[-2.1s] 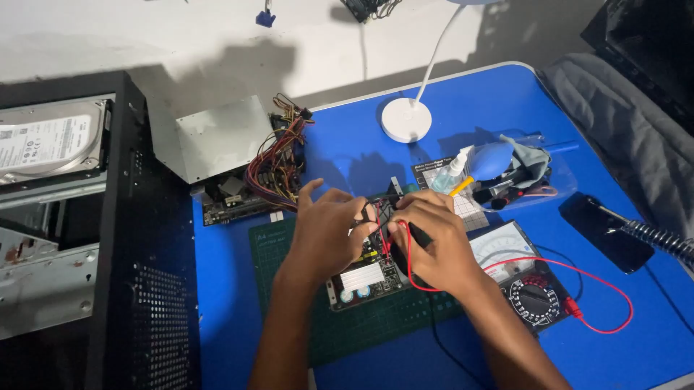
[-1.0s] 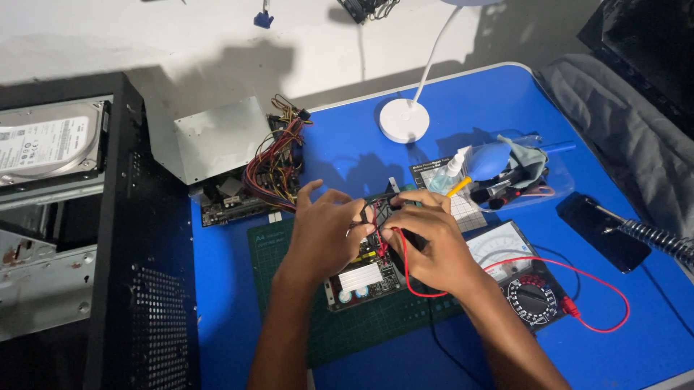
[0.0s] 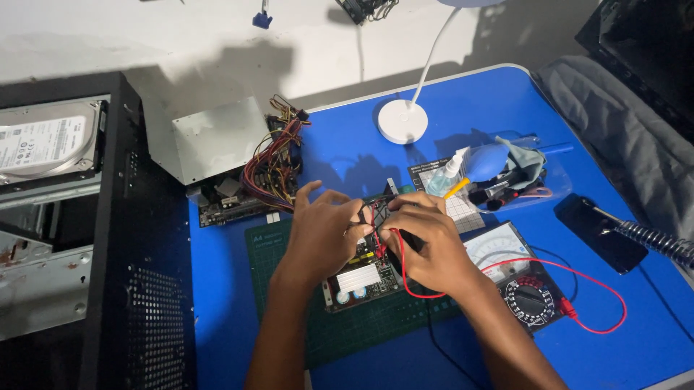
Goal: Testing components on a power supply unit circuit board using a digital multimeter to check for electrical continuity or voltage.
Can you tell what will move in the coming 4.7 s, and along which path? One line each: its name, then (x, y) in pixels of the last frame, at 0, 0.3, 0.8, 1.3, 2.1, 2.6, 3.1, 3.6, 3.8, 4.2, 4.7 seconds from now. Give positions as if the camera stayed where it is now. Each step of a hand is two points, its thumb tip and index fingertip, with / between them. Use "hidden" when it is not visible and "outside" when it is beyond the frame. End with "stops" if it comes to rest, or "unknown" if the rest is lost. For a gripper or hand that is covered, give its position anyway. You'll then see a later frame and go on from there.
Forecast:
red multimeter probe: (382, 247) (384, 244) (389, 240) (389, 240) (389, 246) (371, 257) stops
black multimeter probe: (354, 223) (354, 221) (353, 218) (363, 213) (348, 226) (346, 236) (353, 236) (358, 234) (351, 243) (339, 238) (343, 238)
left hand: (367, 229)/(361, 219) (366, 227)/(361, 210) (362, 226)/(364, 215) (366, 223)/(368, 201) (348, 242)/(356, 222) (347, 245)/(357, 225) (357, 250)/(361, 231) (364, 253)/(360, 236) (363, 254)/(358, 249) (353, 243)/(349, 234) (358, 246)/(353, 237)
right hand: (384, 228)/(382, 241) (391, 222)/(390, 239) (399, 217)/(402, 233) (397, 217)/(395, 234) (406, 225)/(402, 246) (370, 242)/(376, 253) (371, 247)/(382, 258) (376, 250)/(382, 263) (374, 252)/(382, 258) (373, 242)/(381, 254) (372, 244)/(380, 256)

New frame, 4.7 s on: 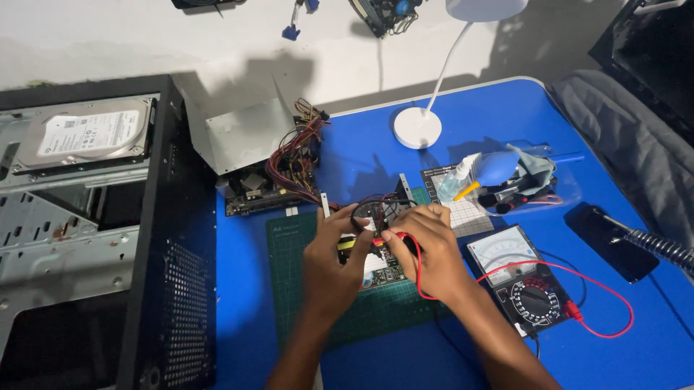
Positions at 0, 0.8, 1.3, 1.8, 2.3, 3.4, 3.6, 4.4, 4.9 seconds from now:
red multimeter probe: (382, 241) (406, 243) (401, 236) (398, 237) (400, 241) (383, 237) (382, 240) (382, 249) (371, 254)
black multimeter probe: (357, 224) (380, 224) (375, 221) (365, 219) (363, 227) (360, 225) (361, 225) (361, 231) (359, 240)
power supply circuit board in open metal case: (375, 243) (396, 241) (394, 237) (389, 236) (390, 238) (377, 246) stops
left hand: (370, 232)/(366, 224) (392, 232)/(390, 224) (387, 226)/(385, 221) (374, 224)/(375, 216) (370, 229)/(376, 221) (368, 233)/(368, 228) (370, 235)/(370, 228) (367, 241)/(370, 235) (363, 251)/(361, 248)
right hand: (383, 230)/(390, 243) (414, 231)/(418, 248) (412, 221)/(417, 238) (407, 223)/(412, 241) (409, 229)/(416, 240) (381, 232)/(393, 239) (383, 235)/(389, 240) (383, 247)/(389, 245) (375, 255)/(381, 255)

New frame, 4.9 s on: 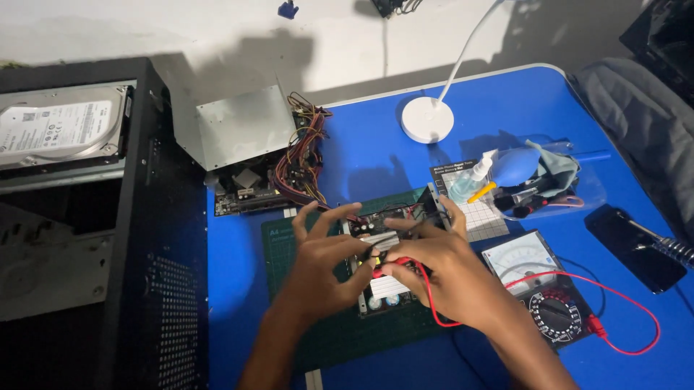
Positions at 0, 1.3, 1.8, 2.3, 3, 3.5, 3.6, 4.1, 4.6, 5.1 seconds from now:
left hand: (372, 266)/(369, 263) (368, 267)/(371, 253) (370, 265)/(369, 258) (370, 266)/(364, 262) (375, 267)/(376, 257) (374, 266)/(377, 253) (373, 266)/(376, 253) (373, 259)/(376, 244) stops
right hand: (386, 272)/(392, 272) (378, 258)/(372, 265) (377, 261)/(374, 265) (383, 257)/(376, 265) (373, 257)/(382, 258) (377, 256)/(382, 267) (376, 259)/(381, 266) (372, 253)/(373, 257) stops

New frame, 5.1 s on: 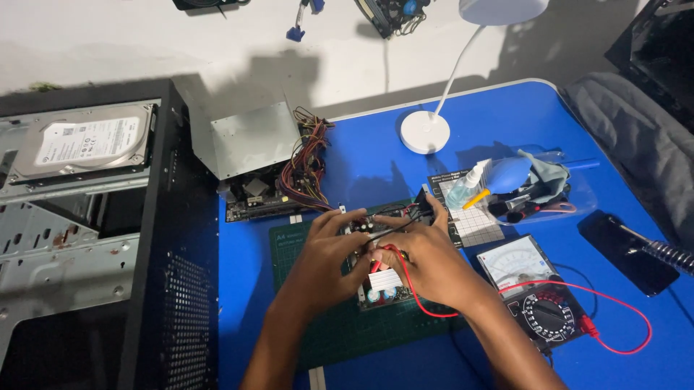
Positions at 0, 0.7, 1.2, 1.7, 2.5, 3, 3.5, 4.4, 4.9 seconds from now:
red multimeter probe: (376, 265) (375, 265) (375, 264) (375, 265) (374, 264) (375, 265) (375, 264) (377, 265) (391, 259)
right hand: (373, 251)/(374, 257) (373, 251)/(374, 257) (371, 250)/(379, 261) (372, 251)/(377, 261) (373, 252)/(372, 260) (375, 252)/(376, 260) (375, 250)/(374, 259) (376, 248)/(377, 258) (389, 236)/(398, 250)

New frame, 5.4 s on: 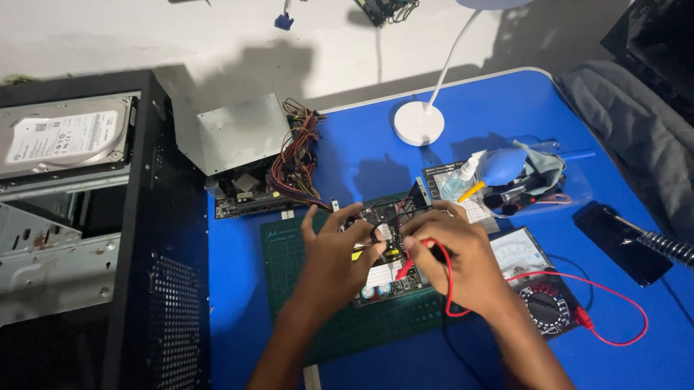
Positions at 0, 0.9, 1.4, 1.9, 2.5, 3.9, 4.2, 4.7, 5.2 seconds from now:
right hand: (401, 239)/(414, 257) (408, 241)/(415, 251) (402, 239)/(411, 252) (401, 242)/(408, 257) (405, 238)/(412, 259) (409, 235)/(409, 252) (408, 235)/(409, 252) (407, 235)/(405, 249) (405, 235)/(404, 246)

